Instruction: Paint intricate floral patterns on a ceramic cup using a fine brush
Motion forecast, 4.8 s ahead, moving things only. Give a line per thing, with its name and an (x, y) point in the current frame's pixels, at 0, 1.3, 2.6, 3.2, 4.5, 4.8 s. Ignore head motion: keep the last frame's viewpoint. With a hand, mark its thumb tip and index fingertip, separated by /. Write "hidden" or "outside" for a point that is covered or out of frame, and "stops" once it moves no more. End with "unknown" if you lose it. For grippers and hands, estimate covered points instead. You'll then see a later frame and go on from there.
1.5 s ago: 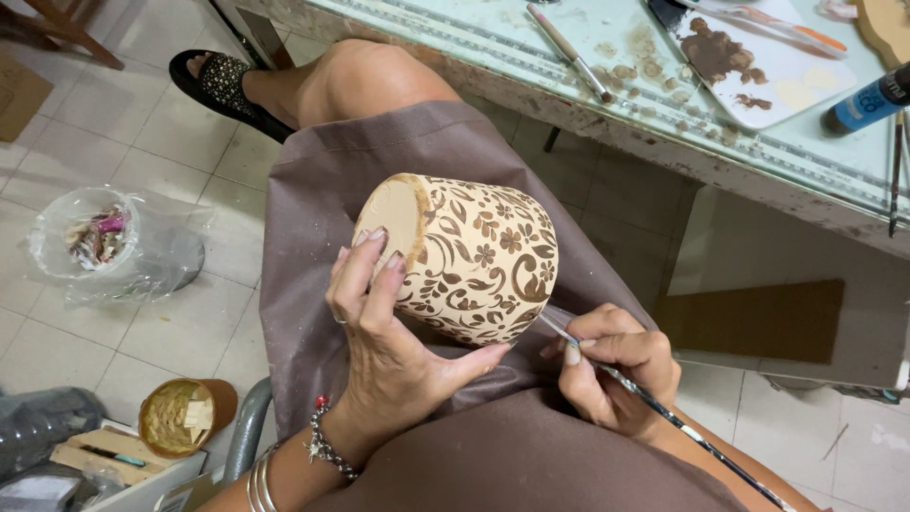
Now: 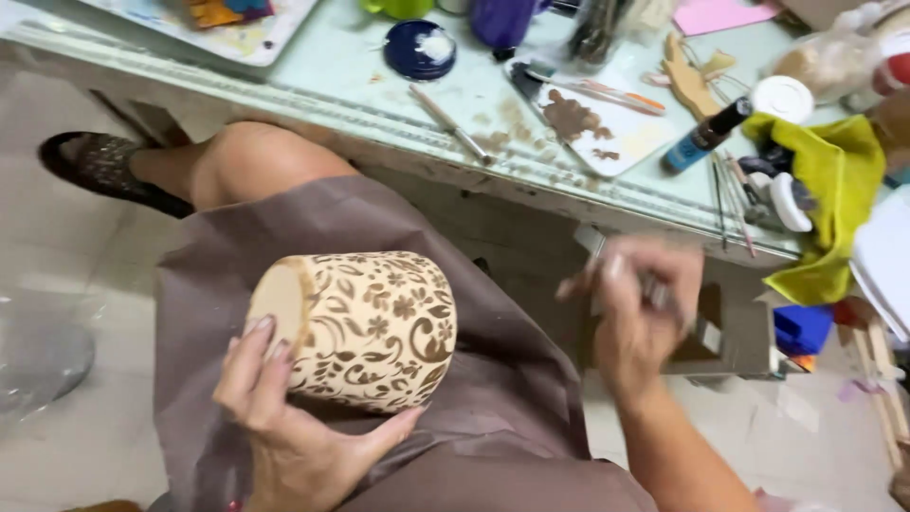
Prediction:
fine paintbrush with paint-speckled black handle: (651, 289) (687, 130) (546, 414) (547, 419) (561, 406) (557, 411)
right hand: (615, 258)/(625, 261) (629, 126)/(647, 128) (474, 405)/(493, 400) (471, 408)/(491, 403) (488, 394)/(502, 390) (482, 399)/(495, 394)

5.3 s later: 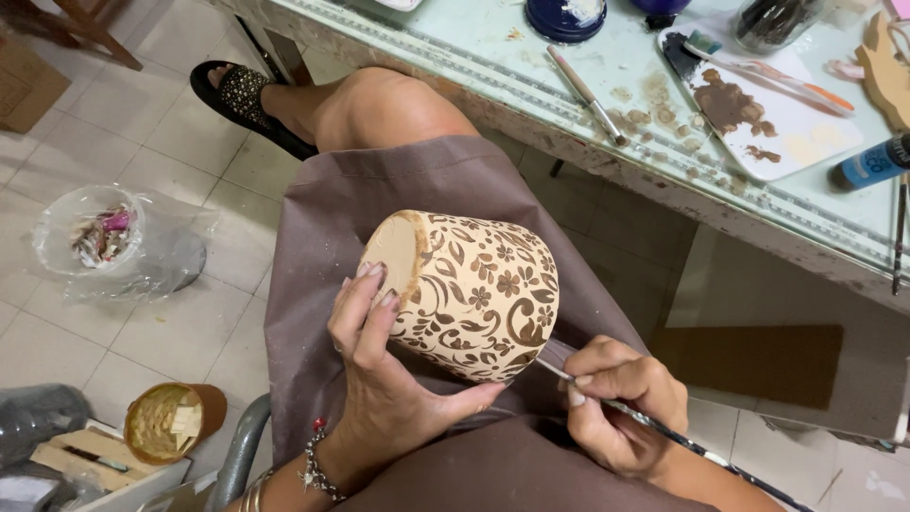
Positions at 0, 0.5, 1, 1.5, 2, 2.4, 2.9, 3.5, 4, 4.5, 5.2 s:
fine paintbrush with paint-speckled black handle: (661, 428) (671, 425) (662, 437) (667, 432) (664, 434) (657, 438) (655, 440) (645, 451) (610, 453) (610, 451) (575, 400)
right hand: (573, 389)/(588, 390) (583, 383)/(603, 388) (581, 399)/(602, 397) (584, 392)/(604, 394) (580, 396)/(601, 394) (582, 398)/(607, 399) (576, 396)/(602, 400) (575, 419)/(594, 415) (539, 418)/(567, 421) (542, 420)/(569, 418) (579, 422)/(571, 398)

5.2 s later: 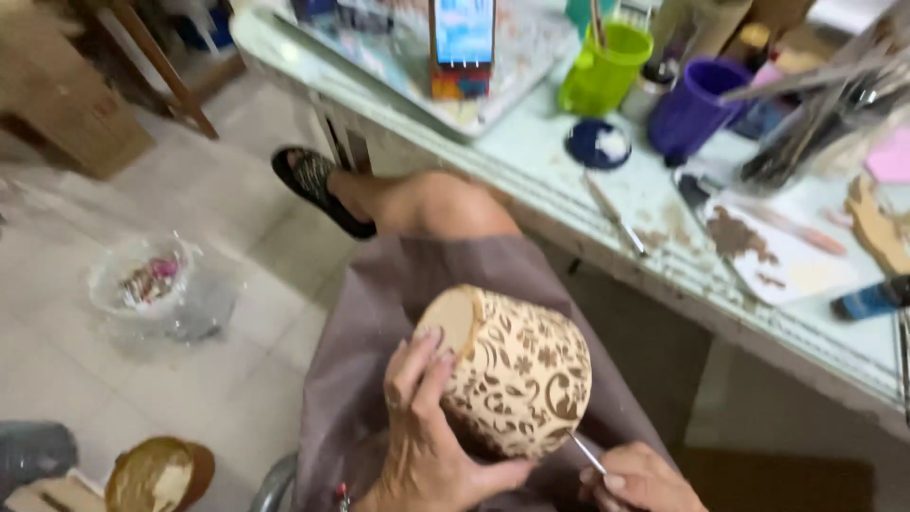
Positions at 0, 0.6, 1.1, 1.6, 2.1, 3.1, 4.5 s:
fine paintbrush with paint-speckled black handle: (609, 476) (608, 479) outside outside outside outside outside
right hand: (612, 499)/(605, 473) (607, 489)/(615, 480) (589, 490)/(621, 502) (573, 492)/(605, 499) (574, 494)/(608, 495) (591, 498)/(622, 502) (583, 491)/(614, 491)

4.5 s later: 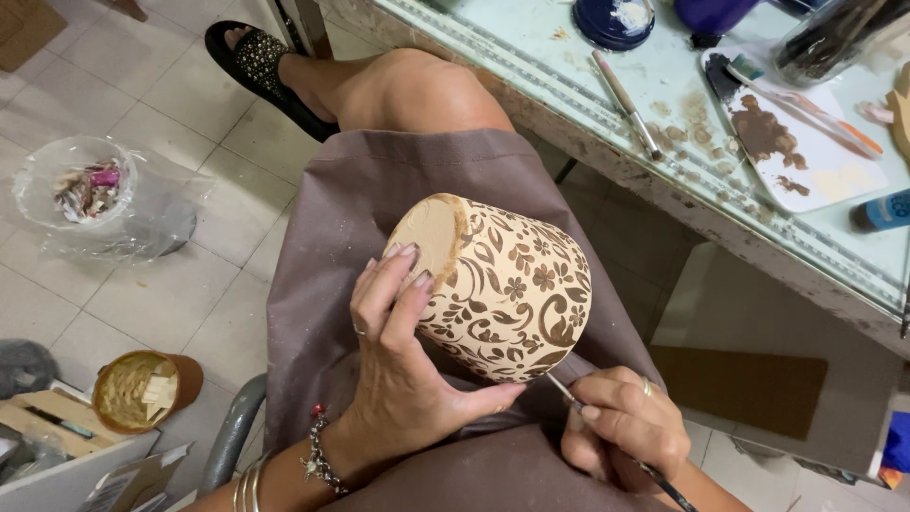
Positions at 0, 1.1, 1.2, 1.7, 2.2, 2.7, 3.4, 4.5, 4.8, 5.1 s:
fine paintbrush with paint-speckled black handle: (633, 454) (643, 452) (644, 451) (632, 455) (643, 453) (631, 456) (623, 458) (614, 457) stops
right hand: (570, 415)/(604, 416) (584, 408)/(611, 417) (584, 408)/(611, 417) (576, 409)/(607, 420) (586, 407)/(617, 417) (579, 411)/(605, 419) (572, 432)/(600, 430) (558, 437)/(583, 426) (559, 428)/(580, 420) (554, 440)/(578, 425)

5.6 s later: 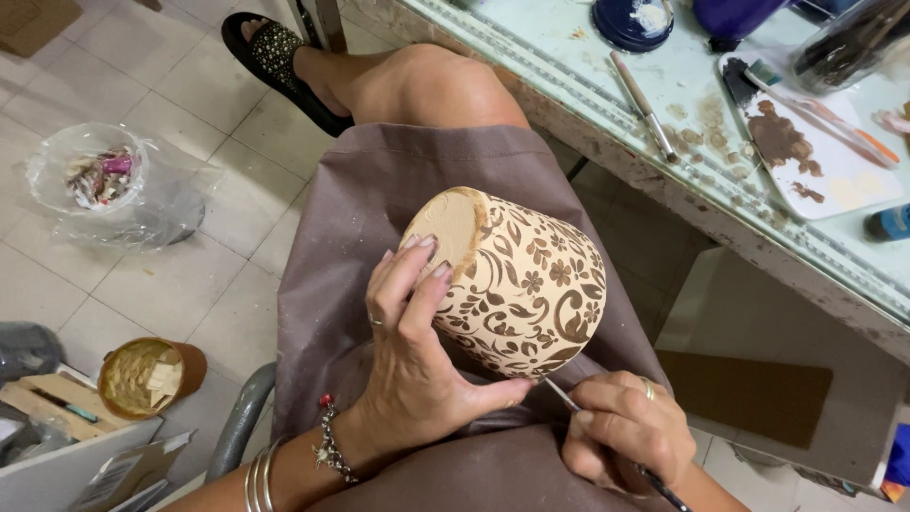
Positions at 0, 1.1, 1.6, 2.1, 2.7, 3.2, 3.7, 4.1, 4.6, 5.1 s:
cream ceramic cup with brown floral pattern: (506, 282) (508, 283) (507, 283) (506, 284) (508, 284) (495, 276) (497, 310) (511, 272) (509, 237) (477, 261)
fine paintbrush with paint-speckled black handle: (627, 455) (646, 452) (645, 454) (651, 446) (643, 453) (727, 419) (602, 342) (630, 325) (620, 312) (761, 389)
left hand: (539, 371)/(443, 278) (542, 369)/(444, 277) (539, 370)/(444, 279) (543, 371)/(445, 280) (542, 372)/(443, 279) (524, 375)/(432, 266) (457, 426)/(509, 276) (477, 399)/(407, 257) (479, 313)/(497, 214) (454, 290)/(468, 220)
right hand: (570, 440)/(592, 420) (588, 420)/(610, 416) (589, 415)/(613, 420) (589, 418)/(615, 411) (589, 418)/(614, 415) (694, 405)/(676, 363) (546, 401)/(570, 290) (551, 369)/(632, 260) (526, 351)/(645, 240) (774, 393)/(705, 318)

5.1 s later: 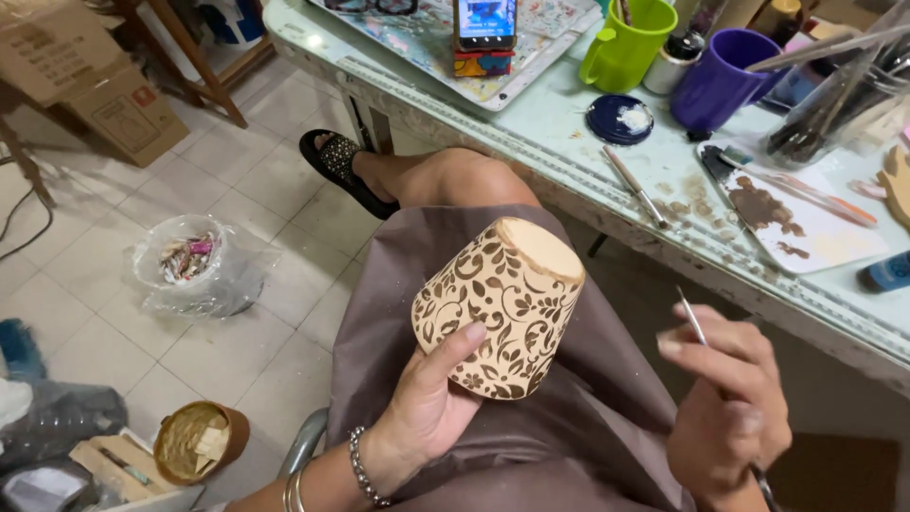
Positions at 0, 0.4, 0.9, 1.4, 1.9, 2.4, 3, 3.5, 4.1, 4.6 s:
fine paintbrush with paint-speckled black handle: (728, 402) (704, 421) (638, 424) (627, 418) (621, 417) (624, 422) (639, 414) (643, 416) stops
left hand: (479, 329)/(490, 278) (490, 347)/(493, 294) stops
right hand: (735, 403)/(681, 348) (638, 389)/(637, 385) (585, 388)/(611, 391) (577, 380)/(600, 388) (570, 380)/(588, 383) (570, 390)/(591, 391) (584, 376)/(601, 376) (586, 374)/(603, 376) (593, 378)/(608, 384) (590, 381)/(607, 383)

